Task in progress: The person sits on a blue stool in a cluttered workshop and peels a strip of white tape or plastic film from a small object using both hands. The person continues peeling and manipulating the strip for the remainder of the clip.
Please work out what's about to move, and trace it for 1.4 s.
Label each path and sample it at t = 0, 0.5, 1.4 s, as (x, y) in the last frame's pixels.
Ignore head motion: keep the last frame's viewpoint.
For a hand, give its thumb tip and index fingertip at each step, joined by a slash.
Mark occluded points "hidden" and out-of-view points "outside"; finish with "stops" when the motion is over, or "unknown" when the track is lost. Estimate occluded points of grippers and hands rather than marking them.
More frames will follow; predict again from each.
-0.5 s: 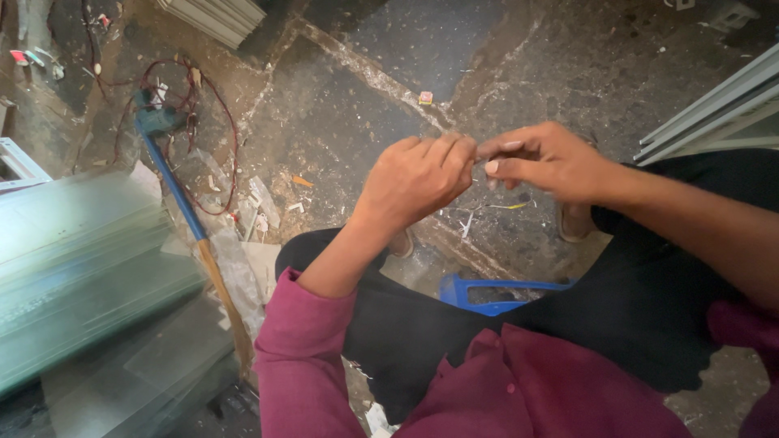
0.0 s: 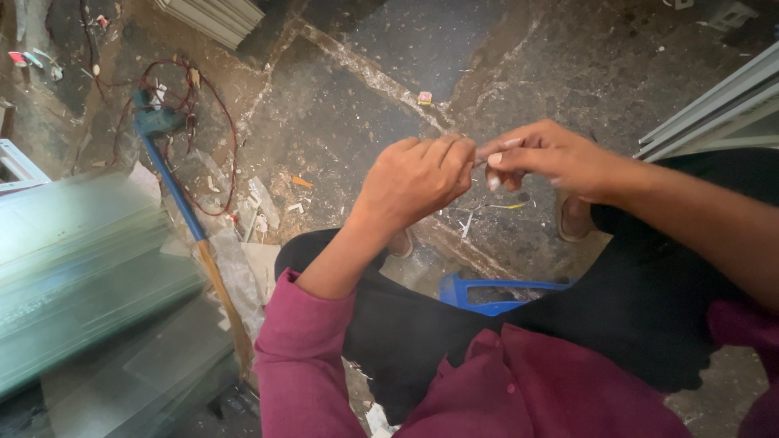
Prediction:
small strip of white tape: (493, 180) (498, 137) (483, 139)
left hand: (465, 161)/(461, 151) (457, 171)/(454, 157) (478, 156)/(474, 141)
right hand: (497, 163)/(475, 161) (508, 140)/(494, 142) (502, 160)/(485, 143)

